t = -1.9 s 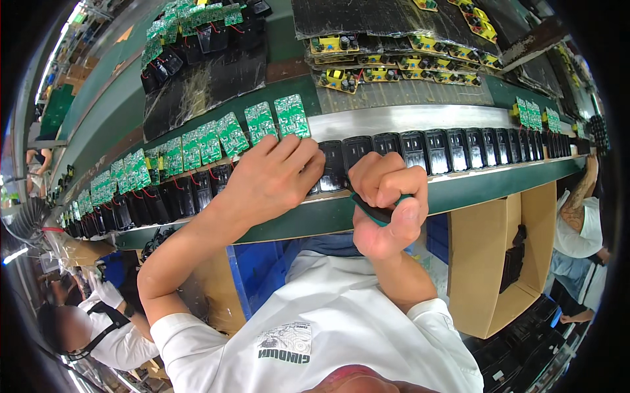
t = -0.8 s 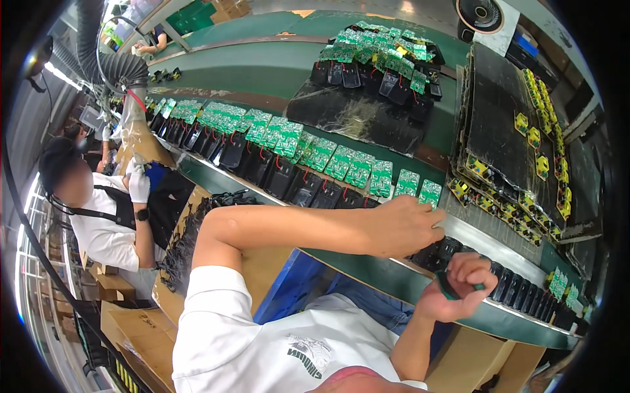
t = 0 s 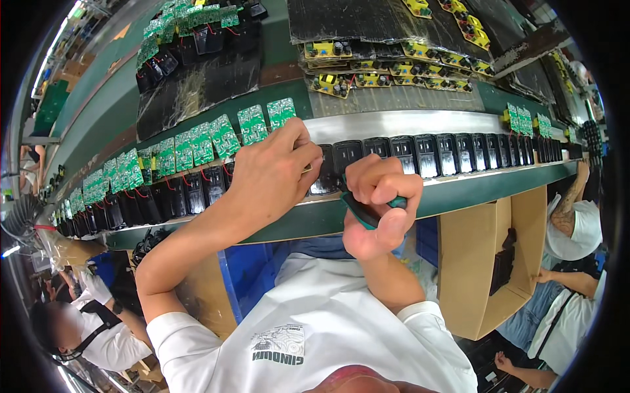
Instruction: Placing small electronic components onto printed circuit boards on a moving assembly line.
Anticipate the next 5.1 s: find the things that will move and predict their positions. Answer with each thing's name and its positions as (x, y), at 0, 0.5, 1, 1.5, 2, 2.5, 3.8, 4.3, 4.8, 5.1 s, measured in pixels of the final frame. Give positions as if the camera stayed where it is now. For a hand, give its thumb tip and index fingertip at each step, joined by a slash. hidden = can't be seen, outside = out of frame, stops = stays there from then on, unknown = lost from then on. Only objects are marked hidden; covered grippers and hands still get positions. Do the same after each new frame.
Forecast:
green-handled pliers: (364, 209) (361, 195) (357, 181) (344, 171) (356, 169) (393, 189) (454, 169) (464, 165) (402, 202) (396, 207)
small green and yellow circuit board: (295, 165) (296, 165) (298, 163) (301, 164) (319, 116) (313, 111) stops
small green and yellow circuit board: (417, 8) (417, 8) (417, 8) (417, 8) (417, 8) (423, 8) (371, 181) (337, 160) (316, 159) (316, 160)
left hand: (310, 161)/(311, 159) (307, 161)/(309, 158) (308, 162)/(308, 158) (313, 163)/(306, 159) (336, 117)/(335, 100) (437, 22)/(414, 8) (386, 196)/(394, 176) (356, 175)/(358, 165) (320, 167)/(333, 152) (323, 167)/(337, 150)

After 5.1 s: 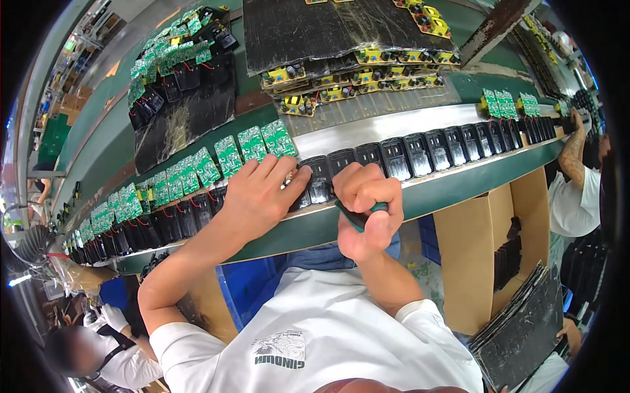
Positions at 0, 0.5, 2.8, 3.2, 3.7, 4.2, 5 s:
green-handled pliers: (356, 216) (348, 190) hidden (359, 213) (348, 179) (343, 190) (420, 222)
small green and yellow circuit board: (287, 180) (290, 180) hidden (306, 175) (307, 163) (314, 139) (309, 124)
right hand: (364, 213)/(355, 205) (367, 165)/(354, 165) unknown

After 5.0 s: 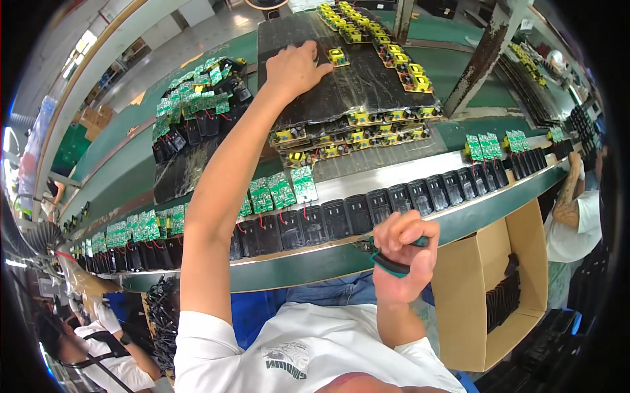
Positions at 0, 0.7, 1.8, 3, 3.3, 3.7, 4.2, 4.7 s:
green-handled pliers: (390, 257) (387, 232) (396, 229) (362, 244) (358, 227) (349, 224) (368, 246) (368, 246)
small green and yellow circuit board: (311, 59) (322, 209) (311, 221) (311, 220) (312, 218) (313, 218) (315, 222) (323, 218)
left hand: (321, 66)/(309, 56) (336, 225)/(334, 136) (334, 227)/(332, 222) (319, 221)/(323, 213) (320, 222)/(321, 215) (321, 223)/(321, 216) (321, 219)/(323, 213) (325, 210)/(323, 212)
right hand: (418, 252)/(404, 236) (349, 221)/(359, 179) (361, 219)/(357, 205) (377, 235)/(365, 238) (379, 211)/(365, 213) (361, 212)/(352, 208) (383, 240)/(376, 234) (376, 242)/(374, 236)

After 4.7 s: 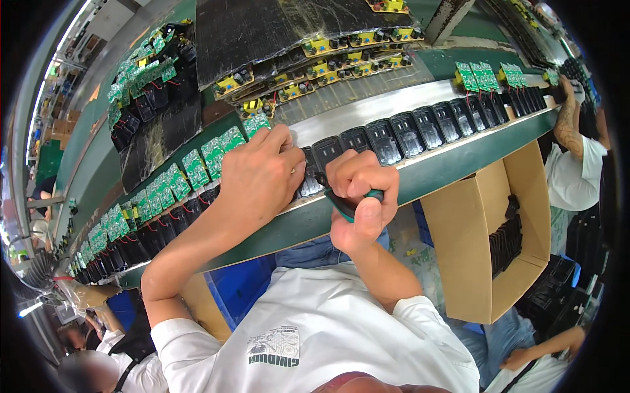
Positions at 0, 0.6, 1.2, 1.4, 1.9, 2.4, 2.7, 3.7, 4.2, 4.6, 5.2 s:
green-handled pliers: (345, 203) (333, 174) (332, 193) (332, 186) (388, 217) (400, 214) (401, 175) (406, 183) (386, 159) (380, 186) (378, 188)
small green and yellow circuit board: (289, 172) (282, 169) (291, 136) (289, 126) (284, 121) stops
small green and yellow circuit board: outside outside outside outside outside (272, 3) (315, 125) (312, 196) (304, 181) (301, 162) (302, 163)
left hand: (293, 161)/(291, 164) (292, 162)/(289, 160) (308, 148)/(304, 132) (302, 139)/(301, 118) (316, 8)/outside (280, 12)/(257, 8) (319, 147)/(312, 60) (339, 192)/(336, 183) (311, 171)/(318, 163) (309, 167)/(317, 152) (310, 165)/(313, 155)
right hand: (354, 197)/(351, 189) (346, 152)/(337, 147) (355, 172)/(343, 169) (344, 172)/(336, 166) (382, 221)/(373, 210) (387, 217)/(391, 192) (350, 170)/(367, 115) (351, 179)/(353, 173) (421, 127)/(382, 103) (411, 163)/(383, 164) (405, 170)/(384, 167)

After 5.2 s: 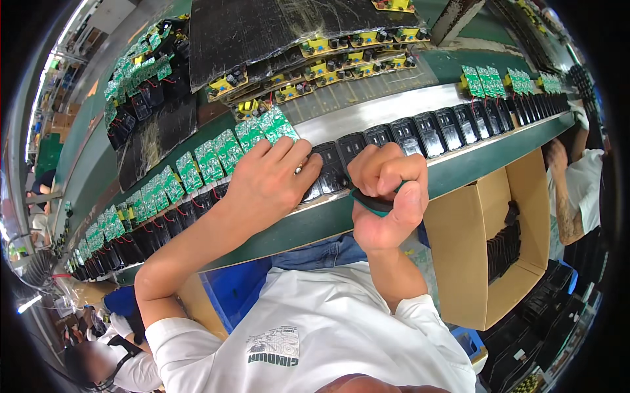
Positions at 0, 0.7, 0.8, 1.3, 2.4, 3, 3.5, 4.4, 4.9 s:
green-handled pliers: (374, 203) (353, 175) (375, 204) (376, 209) (361, 167) (363, 183) (402, 194) (399, 246) (406, 250)
small green and yellow circuit board: (298, 169) (296, 170) (307, 171) (307, 168) (310, 168) (319, 140) (305, 121) stops
left hand: (307, 171)/(310, 160) (306, 170)/(310, 160) (309, 170)/(311, 159) (318, 158)/(314, 157) (316, 161)/(313, 158) (325, 148)/(319, 136) (363, 196)/(379, 121) (390, 239)/(414, 224) (395, 237)/(415, 225)
right hand: (404, 187)/(382, 181) (367, 155)/(360, 153) (407, 186)/(389, 180) (420, 206)/(393, 190) (378, 146)/(368, 137) (376, 166)/(363, 156) (443, 209)/(411, 150) (486, 98)/(481, 62) (473, 113)/(463, 66)

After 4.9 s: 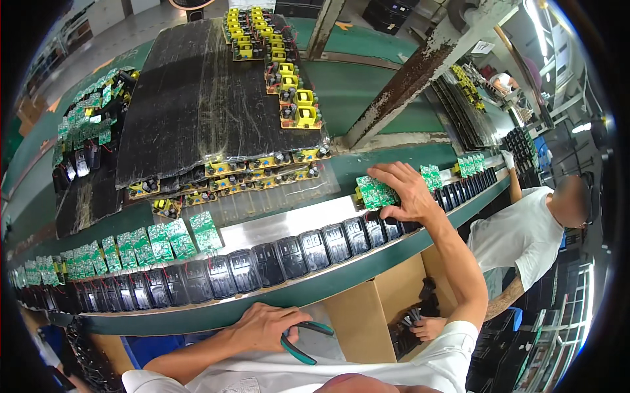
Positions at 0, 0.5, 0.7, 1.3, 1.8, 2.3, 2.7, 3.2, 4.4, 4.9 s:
green-handled pliers: (299, 339) (298, 337) (300, 339) (315, 339) (253, 356) (242, 354) (246, 354) (248, 355) (236, 354) (236, 354)
bunch of green boards wired to black cases: (384, 204) (383, 202) (391, 210) (120, 355) (76, 302) (75, 293) (78, 291) stops
left hand: (289, 328)/(307, 319) (291, 328)/(307, 319) (291, 330)/(307, 319) (301, 340)/(313, 328) (244, 356)/(246, 348) (234, 340)/(232, 337) (238, 342)/(238, 338) (239, 343)/(239, 339) (228, 343)/(230, 338) (227, 345)/(231, 338)
right hand: (373, 216)/(371, 169) (369, 216)/(366, 172) (375, 211)/(375, 173) (208, 288)/(194, 229) (87, 274)/(80, 245) (83, 274)/(78, 246) (83, 273)/(77, 245) (82, 271)/(74, 243) (128, 309)/(119, 304) (167, 318)/(157, 314)

